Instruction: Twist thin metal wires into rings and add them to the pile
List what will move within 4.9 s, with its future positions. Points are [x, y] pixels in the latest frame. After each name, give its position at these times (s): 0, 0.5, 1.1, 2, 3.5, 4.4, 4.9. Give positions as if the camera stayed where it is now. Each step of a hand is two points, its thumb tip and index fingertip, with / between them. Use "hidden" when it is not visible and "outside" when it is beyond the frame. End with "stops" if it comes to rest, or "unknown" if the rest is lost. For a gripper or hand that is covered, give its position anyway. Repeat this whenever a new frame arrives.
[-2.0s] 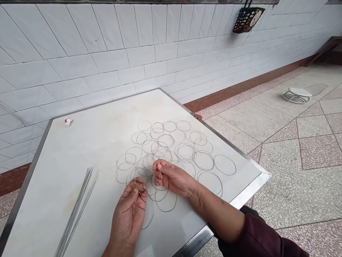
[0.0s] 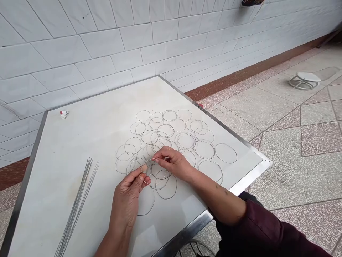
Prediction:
thin wire ring: [156, 174] [153, 175] [143, 195] [139, 197] [133, 199] stops
left hand: [143, 173]/[143, 168] [143, 174]/[142, 167] [135, 190]/[134, 177] [126, 191]/[127, 176] [95, 244]/[102, 228] [58, 251]/[69, 226] [58, 250]/[68, 232]
right hand: [156, 161]/[153, 161] [156, 164]/[152, 163] [149, 185]/[144, 180] [144, 191]/[139, 186] outside outside/[144, 254] [146, 256]/[143, 251]

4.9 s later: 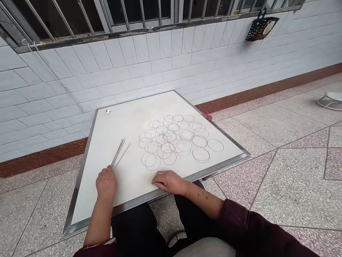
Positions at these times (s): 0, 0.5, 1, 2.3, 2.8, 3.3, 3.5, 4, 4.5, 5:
single thin metal wire: hidden hidden hidden [145, 178] [142, 190] [144, 176] [144, 176] [145, 175] [145, 174] [144, 173]
left hand: [108, 176]/[111, 171] [111, 175]/[111, 170] [112, 174]/[111, 169] [143, 195]/[146, 186] [135, 186]/[145, 194] [146, 174]/[151, 179] [146, 173]/[151, 178] [146, 173]/[150, 175] [145, 171]/[149, 173] [144, 170]/[149, 172]
right hand: [154, 184]/[152, 185] [154, 185]/[153, 186] [155, 185]/[153, 186] [161, 171]/[160, 174] [156, 170]/[155, 159] [155, 166]/[154, 157] stops

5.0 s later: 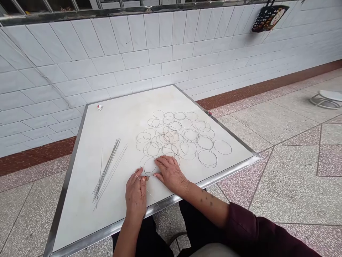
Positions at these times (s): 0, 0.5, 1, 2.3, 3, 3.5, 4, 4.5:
single thin metal wire: [143, 182] [142, 183] [137, 188] [145, 203] [143, 201] [152, 194] [163, 198] [166, 197]
left hand: [144, 179]/[149, 180] [142, 178]/[148, 177] [130, 177]/[140, 181] [155, 195]/[159, 188] [143, 196]/[145, 187] [142, 190]/[143, 182] [162, 195]/[165, 187] [166, 196]/[162, 179]
right hand: [154, 174]/[153, 162] [154, 174]/[154, 162] [156, 179]/[151, 168] [169, 195]/[164, 195] [174, 196]/[169, 197] [180, 176]/[172, 175] [176, 192]/[168, 173] [179, 195]/[166, 178]

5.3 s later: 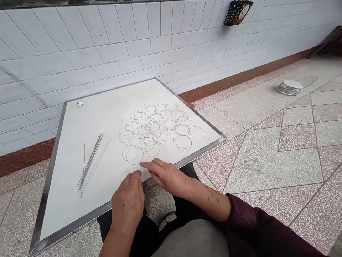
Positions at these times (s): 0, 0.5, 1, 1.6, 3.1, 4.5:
single thin metal wire: [143, 180] [144, 177] [149, 176] [132, 172] [139, 140] [142, 143]
left hand: [138, 179]/[143, 174] [143, 175]/[148, 182] [149, 177]/[152, 180] [121, 172]/[120, 179] [136, 138]/[139, 141] [139, 140]/[143, 143]
right hand: [152, 173]/[141, 165] [151, 175]/[139, 170] [153, 170]/[147, 166] [145, 166]/[148, 163] [143, 139]/[134, 138] [144, 139]/[140, 142]

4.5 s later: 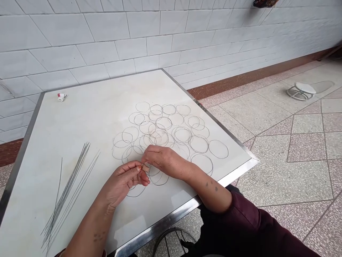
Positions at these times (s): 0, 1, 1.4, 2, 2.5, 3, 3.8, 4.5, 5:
single thin metal wire: [145, 169] [144, 164] [144, 168] [138, 156] [143, 161] [134, 151] [130, 159] [132, 155] [133, 154]
left hand: [142, 165]/[147, 170] [142, 167]/[141, 167] [144, 172]/[143, 170] [134, 164]/[130, 166] [140, 164]/[138, 166] [124, 159]/[120, 160] [123, 158]/[122, 160] [122, 158]/[118, 162] [126, 158]/[123, 162]
right hand: [149, 162]/[142, 166] [143, 160]/[141, 162] [144, 164]/[140, 165] [147, 148]/[149, 151] [143, 152]/[141, 158] [145, 147]/[144, 155] [136, 164]/[137, 165] [141, 155]/[144, 157] [145, 151]/[145, 156]

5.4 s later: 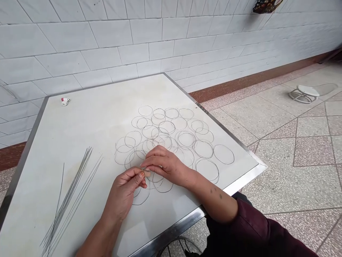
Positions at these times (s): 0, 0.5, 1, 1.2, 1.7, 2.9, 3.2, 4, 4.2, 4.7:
single thin metal wire: [147, 173] [147, 175] [146, 175] [146, 176] [144, 173] [145, 168] [143, 168] [143, 165] stops
left hand: [145, 173]/[146, 177] [145, 173]/[145, 180] [145, 173]/[145, 180] [145, 172]/[145, 181] [138, 171]/[145, 177] [137, 170]/[140, 173] [135, 168]/[139, 170] [136, 170]/[137, 167] [135, 170]/[137, 167] [140, 172]/[137, 166]
right hand: [146, 168]/[141, 169] [150, 169]/[145, 174] [148, 171]/[141, 172] [148, 173]/[141, 177] [148, 166]/[144, 168] [154, 159]/[150, 161] [155, 159]/[150, 159] [155, 157]/[149, 158] [154, 157]/[149, 158] [156, 156]/[151, 156]

